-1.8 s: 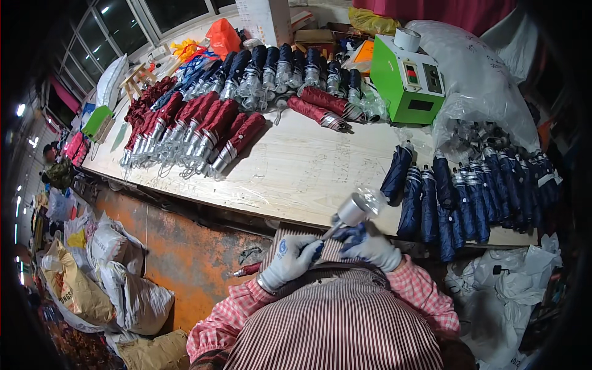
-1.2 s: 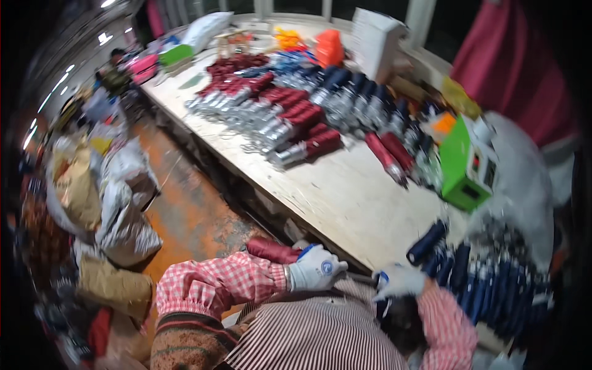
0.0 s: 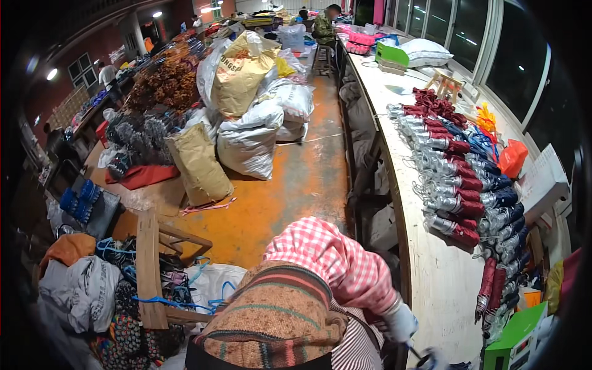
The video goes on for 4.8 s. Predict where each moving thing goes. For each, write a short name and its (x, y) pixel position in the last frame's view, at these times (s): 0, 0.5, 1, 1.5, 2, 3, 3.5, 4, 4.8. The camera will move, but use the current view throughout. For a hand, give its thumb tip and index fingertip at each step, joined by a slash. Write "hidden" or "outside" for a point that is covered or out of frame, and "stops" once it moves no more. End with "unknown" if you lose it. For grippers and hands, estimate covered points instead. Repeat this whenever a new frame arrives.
dark red folding umbrella: (381, 328) (359, 321) (362, 327) (368, 329) (397, 343) (454, 303) (425, 304) (463, 198) (459, 174)
plastic-wrapped silver umbrella handle: (428, 361) (452, 355) (443, 362) (437, 365) (452, 339) (473, 288) (454, 302) (464, 255) (464, 176)
left hand: (403, 345)/(399, 343) (413, 347)/(401, 349) (415, 348)/(406, 351) (407, 360)/(394, 362) (412, 364)/(407, 356) (465, 308)/(464, 302) (438, 290)/(431, 283) (472, 222)/(471, 213) (418, 329)/(435, 309)
right hand: (402, 335)/(403, 324) (437, 361)/(445, 352) (433, 355)/(451, 350) (423, 367)/(440, 359) outside (476, 270)/(478, 267) (466, 290)/(470, 284) (468, 314)/(481, 308) (471, 322)/(468, 329)

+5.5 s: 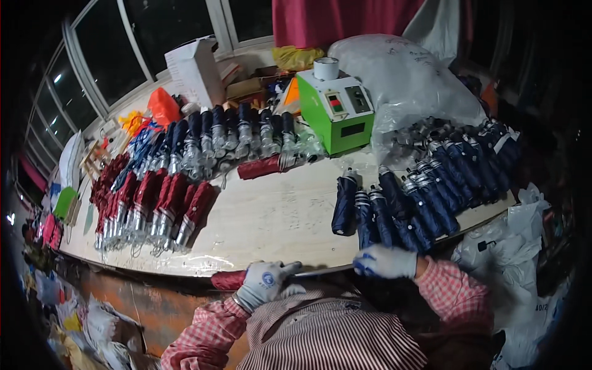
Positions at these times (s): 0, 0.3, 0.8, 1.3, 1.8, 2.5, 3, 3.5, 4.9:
dark red folding umbrella: (248, 279) (251, 262) (253, 257) (246, 265) (226, 308) (252, 344) (243, 338) (252, 337) (228, 319)
plastic-wrapped silver umbrella handle: hidden hidden hidden (387, 184) (342, 247) (274, 311) (281, 320) (278, 304) (329, 271)
left hand: (301, 296)/(299, 274) (294, 262)/(288, 253) (293, 258)/(288, 250) (291, 258)/(285, 257) (281, 293)/(271, 293) (276, 331)/(283, 319) (283, 336)/(285, 316) (283, 320)/(283, 310) (278, 311)/(273, 307)
right hand: (358, 267)/(362, 275) (416, 160)/(414, 161) (405, 168)/(412, 160) (378, 207)/(382, 181) (337, 267)/(333, 244) (294, 304)/(287, 273) (310, 281)/(305, 275) (296, 314)/(289, 297) (340, 278)/(333, 260)

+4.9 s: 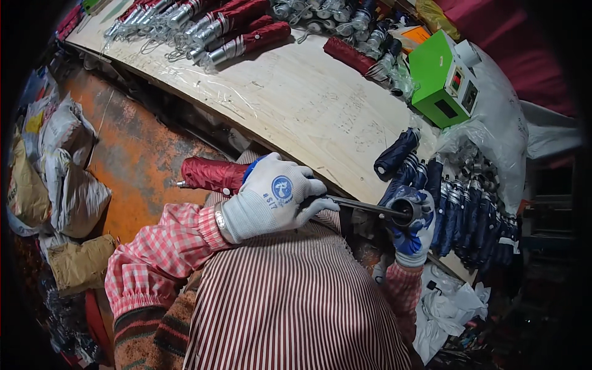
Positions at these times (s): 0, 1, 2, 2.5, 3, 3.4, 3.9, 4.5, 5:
dark red folding umbrella: (239, 179) (261, 230) (253, 213) (226, 192) (220, 189) (240, 200) (258, 207) (221, 189) (219, 185)
plastic-wrapped silver umbrella handle: (404, 209) (398, 205) (374, 199) (361, 192) (368, 194) (363, 196) (359, 198) (380, 206) (380, 200)
left hand: (318, 211)/(314, 201) (314, 219)/(296, 229) (304, 209)/(284, 216) (298, 203)/(279, 203) (303, 202)/(280, 199) (301, 208)/(280, 203) (295, 203)/(277, 209) (306, 208)/(292, 206) (303, 204)/(284, 203)
right hand: (416, 226)/(411, 202) (383, 215)/(386, 194) (368, 215)/(368, 199) (361, 196)/(359, 184) (365, 202)/(363, 191) (356, 209)/(357, 196) (349, 211)/(351, 200) (387, 227)/(386, 201) (371, 222)/(381, 205)

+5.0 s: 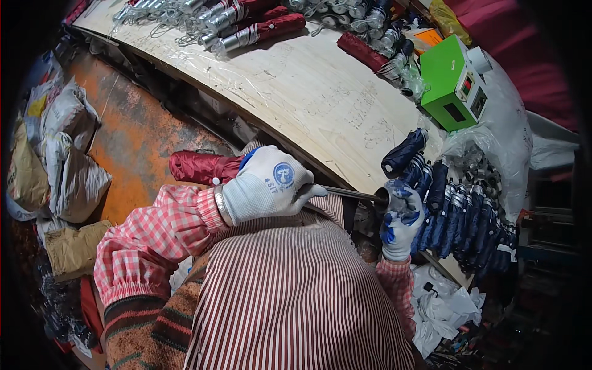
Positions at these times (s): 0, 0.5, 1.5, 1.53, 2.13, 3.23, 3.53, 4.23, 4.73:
dark red folding umbrella: (229, 172) (237, 175) (324, 195) (326, 194) (335, 190) (289, 195) (285, 220) (253, 226) (284, 216)
plastic-wrapped silver umbrella handle: (391, 198) (372, 193) (413, 189) (415, 183) (419, 172) (391, 186) (407, 182) (413, 181) (394, 192)
left hand: (315, 197)/(295, 195) (314, 203)/(294, 203) (344, 198)/(326, 211) (346, 196)/(329, 210) (345, 192)/(332, 208) (325, 207)/(299, 216) (332, 215)/(318, 229) (328, 215)/(313, 225) (333, 228)/(319, 238)
right hand: (381, 219)/(391, 203) (366, 201)/(370, 189) (395, 221)/(388, 172) (400, 225)/(395, 171) (395, 177)/(410, 164) (375, 205)/(379, 180) (385, 194)/(390, 175) (386, 205)/(393, 176) (380, 213)/(381, 192)

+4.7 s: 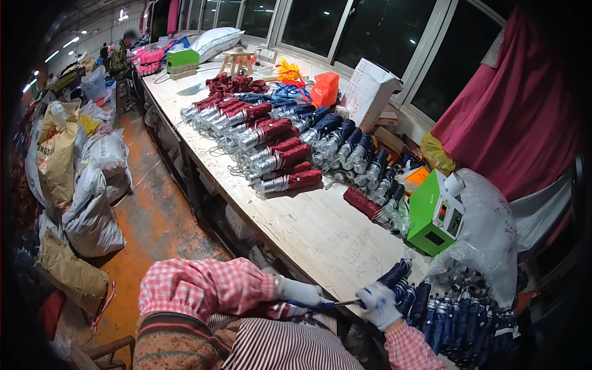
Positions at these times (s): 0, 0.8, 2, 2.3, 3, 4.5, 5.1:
dark red folding umbrella: (291, 309) (308, 304) (330, 229) (309, 240) (266, 114) (268, 123) (268, 123)
dark red folding umbrella: (365, 204) (365, 204) (365, 204) (365, 204) (365, 204) (327, 235) (340, 284)
plastic-wrapped silver umbrella handle: (370, 300) hidden (323, 207) (313, 223) hidden hidden hidden
left hand: (324, 318)/(313, 325) (339, 308)/(323, 311) (333, 245)/(338, 225) (303, 246)/(303, 241) (270, 132)/(272, 125) (339, 270)/(337, 244) (350, 304)/(357, 293)
right hand: (360, 315)/(360, 300) (377, 318)/(378, 300) (306, 213)/(306, 206) (304, 218)/(307, 206) (376, 277)/(383, 267) (339, 259)/(346, 253) (359, 286)/(363, 290)

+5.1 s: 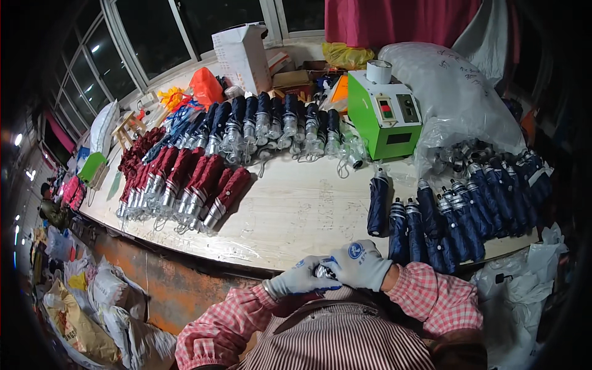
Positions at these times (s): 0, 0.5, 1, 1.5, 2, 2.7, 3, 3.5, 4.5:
dark red folding umbrella: (319, 272) (261, 258) (271, 251) (260, 261) (262, 257) (258, 254) (260, 256) (254, 308) (269, 333)
plastic-wrapped silver umbrella handle: (354, 159) (354, 159) (361, 165) (429, 183) (365, 155) (355, 167) (386, 198) (383, 235) (354, 261)
left hand: (334, 296)/(337, 275) (307, 259)/(297, 248) (316, 253)/(308, 246) (307, 259)/(299, 252) (309, 256)/(301, 248) (309, 253)/(301, 246) (307, 255)/(298, 253) (304, 294)/(300, 297) (296, 314)/(299, 328)
right hand: (333, 269)/(342, 266) (347, 168)/(350, 148) (346, 173)/(351, 164) (421, 184)/(421, 171) (360, 162)/(358, 158) (352, 186)/(349, 177) (396, 192)/(381, 184) (398, 242)/(384, 227) (349, 271)/(345, 256)

